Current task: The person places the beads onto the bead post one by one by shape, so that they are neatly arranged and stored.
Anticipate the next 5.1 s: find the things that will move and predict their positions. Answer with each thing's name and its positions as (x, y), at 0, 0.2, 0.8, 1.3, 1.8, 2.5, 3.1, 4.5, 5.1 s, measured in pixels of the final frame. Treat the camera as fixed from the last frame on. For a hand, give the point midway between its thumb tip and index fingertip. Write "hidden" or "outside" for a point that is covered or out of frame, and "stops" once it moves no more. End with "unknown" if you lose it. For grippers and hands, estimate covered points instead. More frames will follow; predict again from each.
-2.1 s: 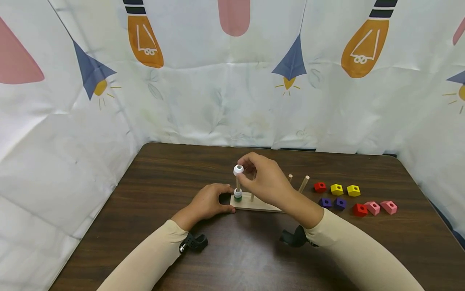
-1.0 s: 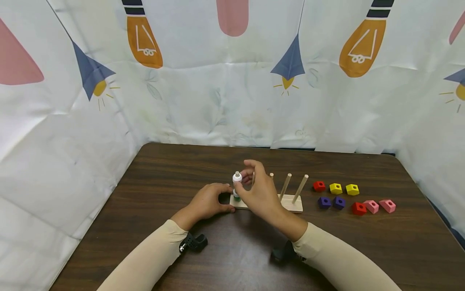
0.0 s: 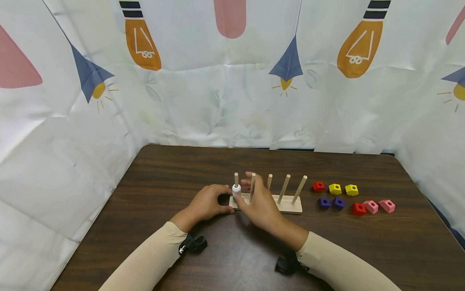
purple square bead: (324, 203) (324, 203) (324, 203) (324, 203) (324, 203) (323, 202) (322, 186) (303, 167) (287, 167)
right hand: (233, 186) (236, 191) (259, 208) (299, 206) (321, 206) (320, 207) (323, 191) (304, 172) (288, 172)

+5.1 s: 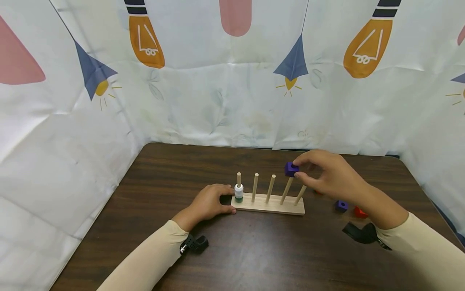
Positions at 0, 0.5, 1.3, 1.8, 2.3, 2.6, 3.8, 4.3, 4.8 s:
purple square bead: (291, 169) (282, 170) (263, 172) (258, 173) (256, 176) (256, 179) (253, 197) stops
right hand: (291, 173) (280, 174) (259, 176) (254, 177) (251, 178) (251, 179) (253, 188) (252, 191) (258, 198)

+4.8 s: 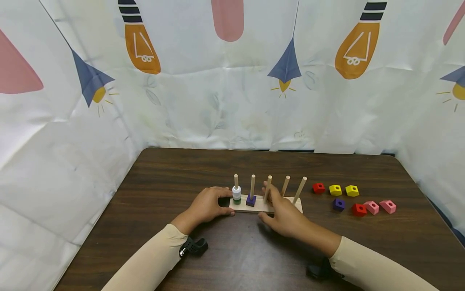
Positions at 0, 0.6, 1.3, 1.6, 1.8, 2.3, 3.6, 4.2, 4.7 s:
purple square bead: (339, 205) (339, 205) (339, 205) (338, 204) (339, 205) (330, 201) (320, 172) (303, 173) (290, 174)
right hand: (255, 199) (285, 219) (329, 206) (332, 207) (333, 210) (324, 205) (315, 176) (299, 177) (286, 177)

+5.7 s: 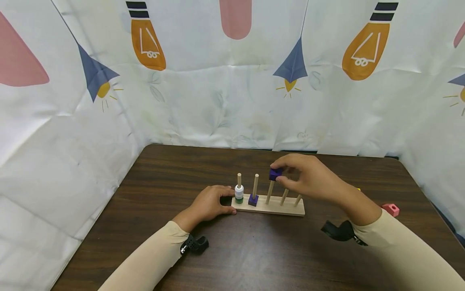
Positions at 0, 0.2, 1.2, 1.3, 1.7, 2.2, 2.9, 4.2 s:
purple square bead: (276, 174) (271, 174) (256, 177) (257, 177) (256, 180) (255, 188) (254, 195) (254, 196)
right hand: (269, 176) (265, 176) (248, 179) (247, 179) (248, 178) (254, 178) (250, 189) (295, 218)

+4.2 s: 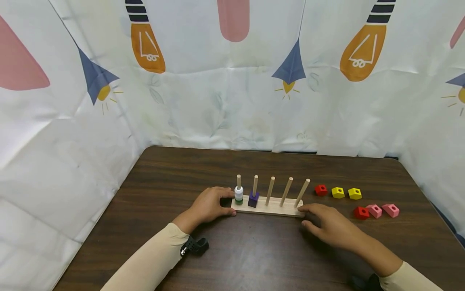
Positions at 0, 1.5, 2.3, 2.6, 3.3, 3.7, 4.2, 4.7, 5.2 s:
red square bead: (362, 213) (349, 210) (320, 198) (321, 194) (325, 180) (321, 176) (312, 175) (300, 175) (289, 175)
right hand: (295, 219) (343, 215) (315, 203) (317, 196) (320, 184) (316, 180) (305, 180) (295, 179) (283, 178)

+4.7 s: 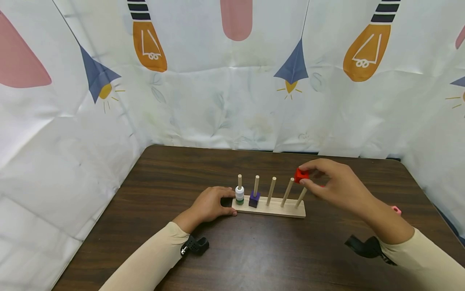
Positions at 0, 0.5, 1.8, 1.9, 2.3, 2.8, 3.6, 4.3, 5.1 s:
red square bead: (302, 175) (290, 175) (265, 172) (263, 172) (258, 174) (256, 182) (255, 193) stops
right hand: (296, 180) (284, 178) (257, 176) (256, 175) (250, 176) (250, 178) (255, 185) (271, 219) (312, 203)

